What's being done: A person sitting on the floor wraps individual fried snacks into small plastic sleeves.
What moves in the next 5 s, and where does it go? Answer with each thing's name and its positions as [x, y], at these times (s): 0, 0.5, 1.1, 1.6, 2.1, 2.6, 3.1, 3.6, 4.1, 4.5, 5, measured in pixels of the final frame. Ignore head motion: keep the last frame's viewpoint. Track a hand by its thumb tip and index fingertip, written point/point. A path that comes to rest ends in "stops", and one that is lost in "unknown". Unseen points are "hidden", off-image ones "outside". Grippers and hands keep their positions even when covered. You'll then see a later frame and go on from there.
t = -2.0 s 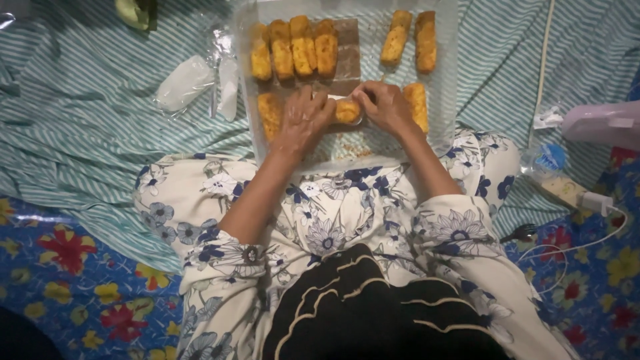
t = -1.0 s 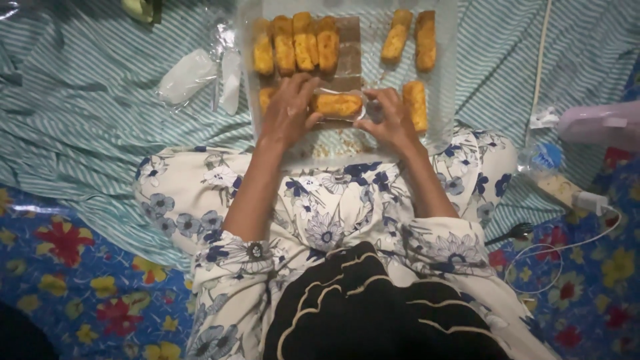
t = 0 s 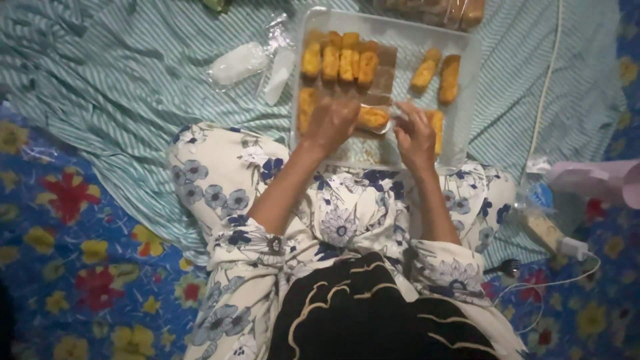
clear plastic sleeve: hidden hidden hidden [295, 70] [335, 68] [342, 112] [356, 123] [358, 122] [354, 117] [350, 110] [348, 105]
left hand: [356, 121]/[355, 116] [325, 90]/[326, 85] [282, 84]/[273, 80] [277, 90]/[272, 90] [277, 52]/[286, 64] [311, 109]/[307, 94] [323, 118]/[318, 104] [326, 118]/[322, 104] [328, 105]/[324, 91] [327, 109]/[324, 88] [314, 94]/[311, 82]
right hand: [394, 128]/[397, 102] [375, 140]/[378, 129] [329, 52]/[326, 40] [334, 28]/[332, 17] [388, 85]/[393, 77] [377, 117]/[393, 108] [388, 138]/[396, 138] [400, 135]/[398, 116] [391, 131]/[396, 127] [392, 126]/[384, 114] [394, 138]/[397, 108]

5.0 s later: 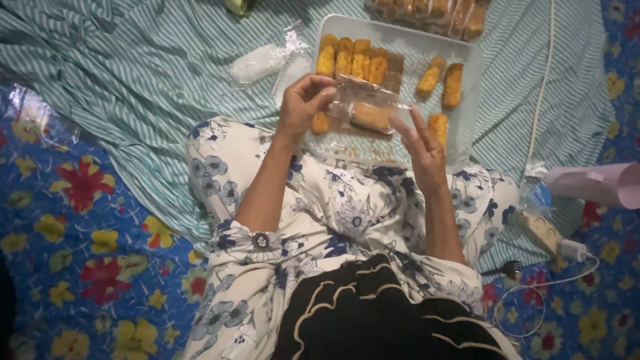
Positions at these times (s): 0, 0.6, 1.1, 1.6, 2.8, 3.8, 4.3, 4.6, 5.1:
clear plastic sleeve: [368, 102] [340, 110] hidden hidden hidden [340, 112] stops
white paper liner: hidden hidden hidden outside [373, 152] [362, 159] [343, 145] [335, 144] [324, 143]
clear plastic sleeve: hidden hidden hidden hidden [355, 135] [349, 155] [341, 153] [333, 152] [323, 148]
left hand: [338, 90]/[335, 79] [329, 95]/[328, 86] outside outside [348, 150]/[344, 143] [340, 157]/[340, 147] [317, 142]/[314, 132] [311, 141]/[308, 135] [293, 136]/[289, 132]
right hand: [412, 133]/[415, 106] [371, 155]/[381, 132] [396, 136]/[397, 128] [374, 111]/[370, 106] [361, 178]/[363, 148] [353, 179]/[350, 154] [365, 159]/[367, 153] [359, 163]/[365, 143] [359, 153]/[361, 141]

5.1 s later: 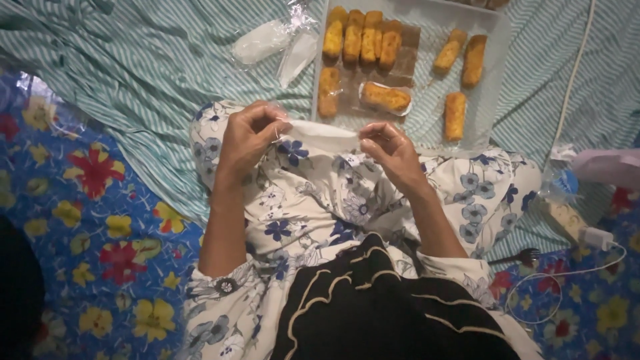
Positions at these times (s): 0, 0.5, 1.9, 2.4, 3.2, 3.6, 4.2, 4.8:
white paper liner: [322, 136] [323, 144] [282, 86] [312, 109] [196, 59] stops
clear plastic sleeve: [324, 138] [325, 142] [283, 96] [313, 116] [383, 105] [392, 58] [385, 44] [385, 44]
left hand: [292, 127]/[287, 123] [291, 131]/[286, 129] [257, 89]/[252, 86] [289, 103]/[283, 100] [209, 92]/[184, 72] [240, 76]/[236, 64] [363, 93]/[365, 85] [369, 111]/[378, 90]
right hand: [362, 143]/[365, 129] [360, 144]/[356, 137] [388, 129]/[386, 120] [355, 117]/[351, 112] [419, 118]/[414, 110] [428, 76]/[423, 66] [416, 106]/[420, 91] [410, 109]/[416, 97]

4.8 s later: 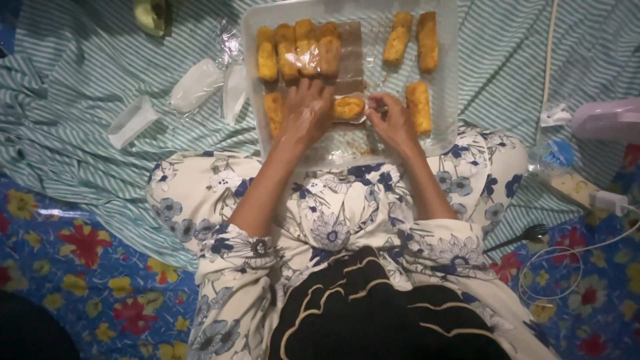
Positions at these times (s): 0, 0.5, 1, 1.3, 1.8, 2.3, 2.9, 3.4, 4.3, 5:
fried snack on white paper liner: [343, 108] [342, 108] [351, 105] [365, 114] [362, 146] [359, 150] [349, 130] [332, 125] [265, 101] [269, 106]
clear plastic sleeve: [291, 121] [291, 121] [291, 121] [291, 121] [291, 121] [291, 121] hidden hidden [303, 130] [318, 121]
left hand: [326, 122]/[327, 99] [328, 116]/[327, 103] [338, 125]/[334, 105] [360, 137]/[354, 115] [360, 176]/[348, 156] [360, 178]/[346, 151] [351, 152]/[343, 119] [337, 138]/[331, 108] [271, 116]/[247, 94] [276, 121]/[258, 99]
right hand: [366, 112]/[369, 97] [364, 112]/[366, 102] [372, 97]/[374, 91] [398, 112]/[372, 94] [368, 136]/[353, 126] [365, 141]/[356, 133] [364, 112]/[358, 95] [347, 104]/[340, 97] [313, 129]/[305, 124] [346, 111]/[343, 100]

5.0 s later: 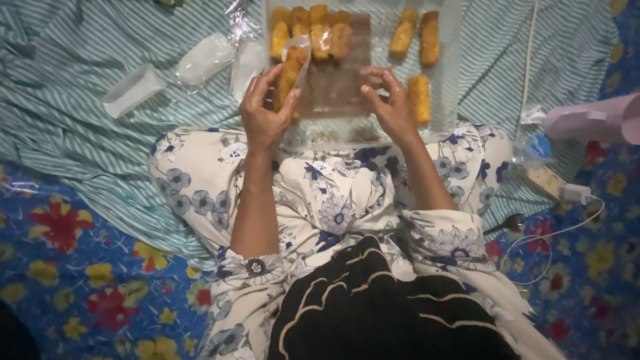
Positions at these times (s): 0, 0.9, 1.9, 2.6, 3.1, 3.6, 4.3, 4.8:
fried snack on white paper liner: [289, 76] [328, 94] [336, 106] [339, 101] [339, 101] [339, 101] [339, 101] [335, 106]
clear plastic sleeve: [338, 93] [376, 94] [373, 104] [366, 115] [367, 102] [369, 108] [360, 110] [392, 119]
left hand: [296, 91]/[281, 66] [325, 109]/[325, 92] [339, 111]/[330, 112] [351, 118]/[354, 111] [350, 110]/[348, 117] [352, 108]/[355, 110] [344, 100]/[345, 102] [329, 95]/[329, 90]
right hand: [364, 86]/[360, 76] [403, 90]/[405, 93] [413, 96]/[412, 102] [391, 108]/[392, 110] [392, 105]/[391, 97] [391, 99]/[393, 99] [373, 112]/[372, 109] [396, 119]/[397, 117]

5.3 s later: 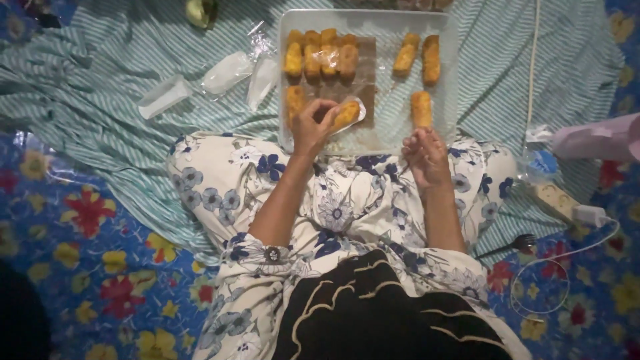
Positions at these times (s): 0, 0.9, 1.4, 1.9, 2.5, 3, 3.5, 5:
clear plastic sleeve: [410, 130] [448, 173] [440, 163] [425, 147] [405, 150] [406, 144] [407, 132] [381, 166]
left hand: [340, 109]/[337, 105] [353, 132]/[354, 127] [296, 142]/[296, 138] [323, 133]/[313, 133] [390, 159]/[383, 159] [384, 147]/[382, 156] [394, 157]/[391, 150] [368, 152]/[348, 161]
right hand: [421, 131]/[419, 131] [481, 155]/[472, 154] [469, 145]/[460, 147] [461, 135]/[454, 139] [446, 140]/[441, 143] [427, 146]/[422, 130] [402, 139]/[405, 144] [391, 157]/[391, 165]

